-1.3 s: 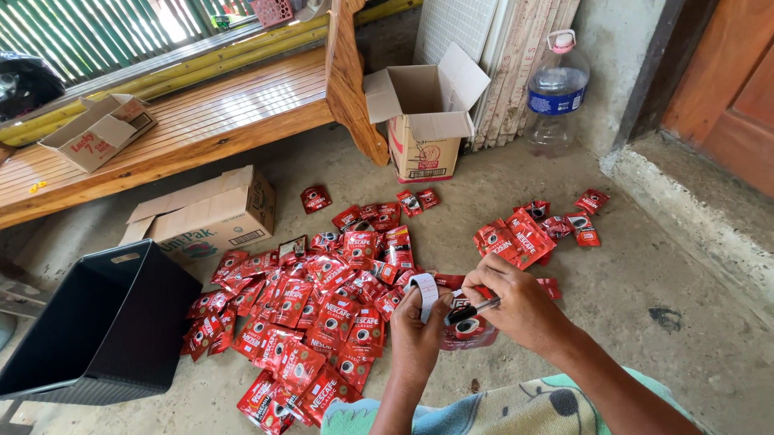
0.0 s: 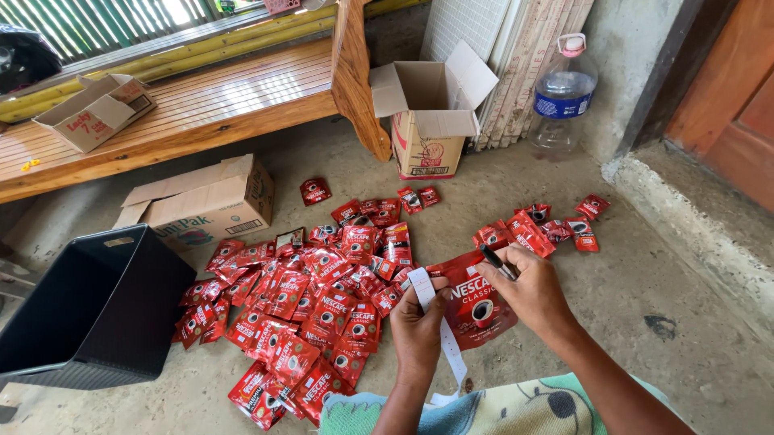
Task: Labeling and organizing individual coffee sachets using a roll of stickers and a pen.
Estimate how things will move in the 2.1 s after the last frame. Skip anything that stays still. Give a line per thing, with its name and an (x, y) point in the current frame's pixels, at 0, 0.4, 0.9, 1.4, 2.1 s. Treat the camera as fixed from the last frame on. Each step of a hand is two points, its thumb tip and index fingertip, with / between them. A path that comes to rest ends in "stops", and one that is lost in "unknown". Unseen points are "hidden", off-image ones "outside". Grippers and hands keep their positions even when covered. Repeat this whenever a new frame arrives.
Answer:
black-capped pen: (497, 262) (498, 262) (499, 248) (507, 244) (507, 246)
right hand: (481, 268)/(489, 268) (479, 269)/(488, 267) (477, 273)/(506, 229) (477, 274)/(497, 238) (479, 272)/(497, 239)

